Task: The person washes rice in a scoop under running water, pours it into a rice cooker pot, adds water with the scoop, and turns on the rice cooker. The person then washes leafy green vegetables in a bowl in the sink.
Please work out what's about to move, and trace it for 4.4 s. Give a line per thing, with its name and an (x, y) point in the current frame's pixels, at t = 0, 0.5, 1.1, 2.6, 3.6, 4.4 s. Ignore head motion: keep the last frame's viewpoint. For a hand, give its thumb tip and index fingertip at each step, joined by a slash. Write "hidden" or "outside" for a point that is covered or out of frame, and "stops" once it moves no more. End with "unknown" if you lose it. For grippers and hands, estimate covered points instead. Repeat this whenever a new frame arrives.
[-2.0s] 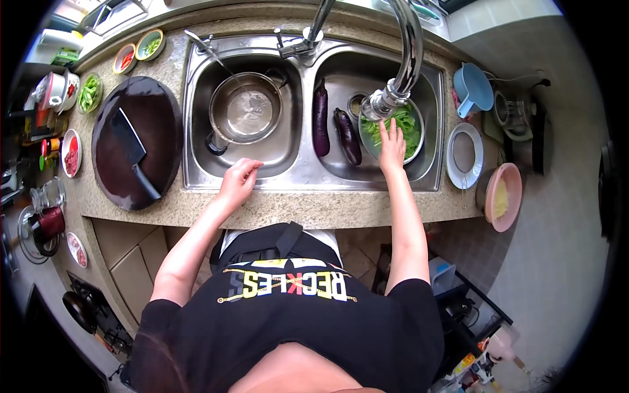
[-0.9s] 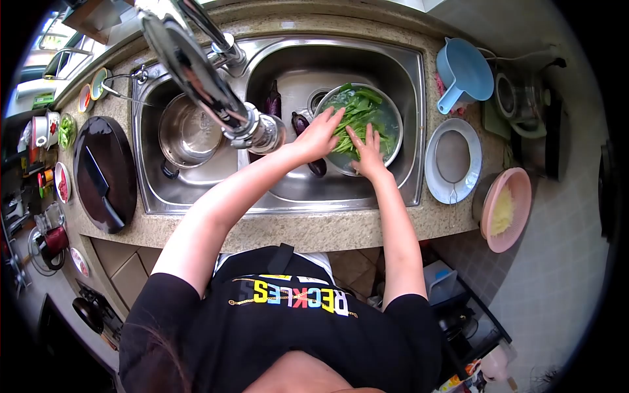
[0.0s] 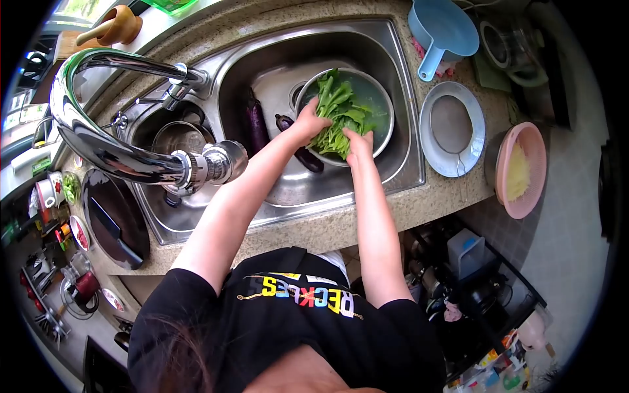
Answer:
left hand: (331, 123)/(324, 99) (329, 128)/(330, 95) (332, 126)/(333, 102) (327, 105)/(330, 97) (342, 108)/(318, 90) (360, 131)/(352, 103)
right hand: (345, 128)/(359, 124) (339, 133)/(367, 112) (355, 137)/(363, 113) (351, 136)/(358, 119) (365, 112)/(375, 118) (380, 98)/(353, 92)

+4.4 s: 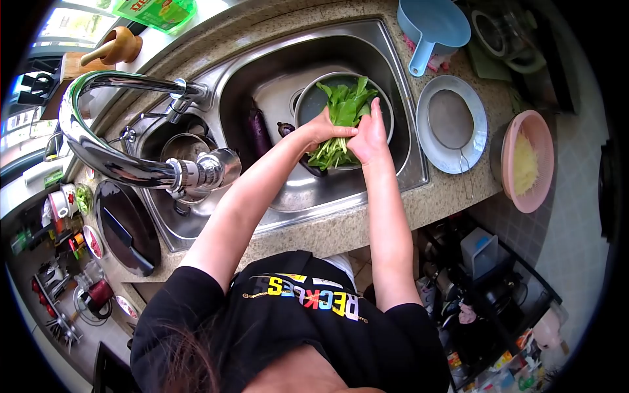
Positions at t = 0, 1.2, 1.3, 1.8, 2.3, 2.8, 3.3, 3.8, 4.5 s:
bunch of leafy greens: (341, 120) (313, 104) (313, 104) (310, 104) (295, 110) (289, 115) (279, 114) (275, 120) (272, 111)
single green leaf with stem: hidden (335, 175) (335, 175) (335, 175) (324, 181) (317, 167) (310, 153) (270, 176) (267, 175)
left hand: (357, 133)/(349, 106) (308, 104)/(314, 103) (306, 103)/(312, 102) (300, 102)/(308, 101) (284, 109)/(292, 107) (273, 112)/(287, 110) (263, 113)/(277, 109) (259, 117)/(273, 112) (255, 111)/(269, 108)
right hand: (374, 98)/(348, 95) (359, 129)/(355, 126) (366, 117)/(366, 112) (318, 147)/(320, 143) (338, 181)/(334, 175) (326, 182)/(327, 178) (320, 177)/(316, 176) (290, 173)/(289, 172) (286, 165)/(286, 159)

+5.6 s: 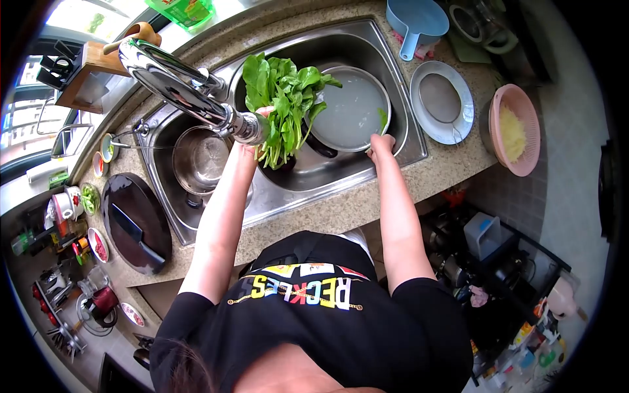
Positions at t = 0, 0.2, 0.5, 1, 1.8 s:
bunch of leafy greens: (285, 103) (279, 105) (272, 107) (270, 109) (273, 114)
round metal washing bowl: (347, 109) (345, 107) (338, 101) (316, 95) (347, 95)
single green leaf with stem: (382, 118) (374, 120) (372, 107) (338, 87) (342, 116)
left hand: (266, 106)/(282, 102) (262, 108)/(278, 103) (256, 109)/(272, 104) (251, 113)/(266, 106) (254, 116)/(268, 109)
right hand: (369, 133)/(371, 134) (364, 129)/(368, 132) (367, 117)/(368, 120) (342, 100)/(346, 102) (366, 110)/(367, 112)

